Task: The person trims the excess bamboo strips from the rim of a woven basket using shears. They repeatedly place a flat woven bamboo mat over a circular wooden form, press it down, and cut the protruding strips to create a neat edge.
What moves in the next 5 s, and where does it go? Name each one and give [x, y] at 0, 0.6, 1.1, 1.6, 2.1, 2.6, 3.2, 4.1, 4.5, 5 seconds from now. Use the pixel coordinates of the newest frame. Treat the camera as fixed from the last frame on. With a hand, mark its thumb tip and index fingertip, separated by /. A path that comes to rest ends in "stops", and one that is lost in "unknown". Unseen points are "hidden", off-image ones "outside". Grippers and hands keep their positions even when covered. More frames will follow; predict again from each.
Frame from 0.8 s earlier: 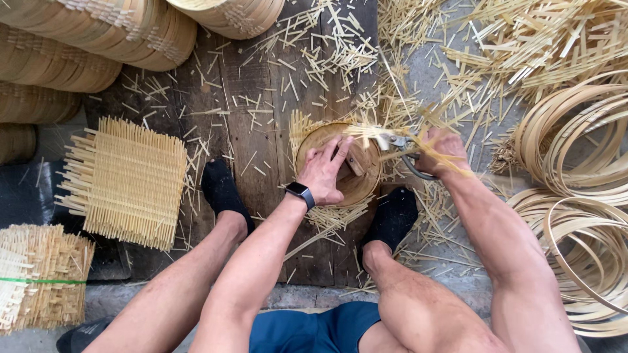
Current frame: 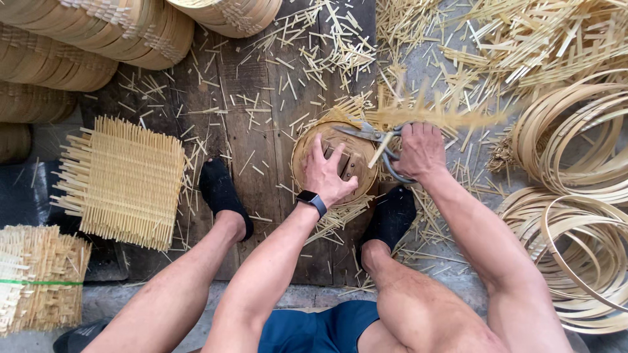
metal shears: [383, 143] [395, 146] [393, 148] [390, 144] [384, 142] [460, 174] [463, 108] [442, 122] stops
round wooden form with handle: [336, 162] [334, 164] [336, 163] [334, 167] [335, 168] [340, 165] [340, 162] [349, 166] [343, 169] [351, 154]
round woven bamboo basket: [335, 165] [334, 166] [336, 165] [334, 169] [335, 170] [338, 166] [340, 163] [348, 168] [343, 170] [351, 156]
left hand: [354, 179]/[342, 143] [341, 198]/[353, 164] [356, 187]/[343, 139] [340, 197]/[354, 153] [335, 207]/[357, 163] [342, 197]/[357, 153] [332, 130]/[317, 106] [356, 128]/[352, 126] [308, 155]/[303, 150] [304, 157]/[312, 157]
right hand: [399, 153]/[412, 136] [413, 147]/[423, 143] [413, 152]/[424, 145] [410, 150]/[416, 141] [401, 153]/[415, 138] [442, 182]/[459, 179] [449, 125]/[473, 137] [381, 155]/[385, 157] [378, 172]/[380, 169] [388, 171]/[382, 169]

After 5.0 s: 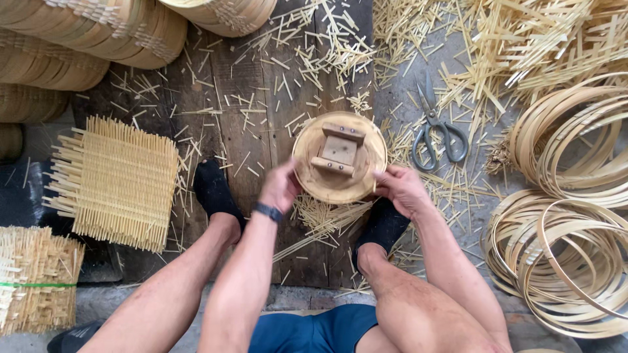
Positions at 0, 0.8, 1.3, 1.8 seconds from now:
round wooden form with handle: [339, 157] [337, 153] [344, 153] [351, 148]
round woven bamboo basket: [339, 159] [337, 155] [338, 149] [339, 137]
left hand: [292, 161]/[300, 160] [313, 180]/[319, 180] [313, 173]/[309, 156] [311, 136]/[316, 125]
right hand: [377, 172]/[371, 170] [367, 173]/[364, 175] [336, 194]/[387, 131] [343, 179]/[382, 140]

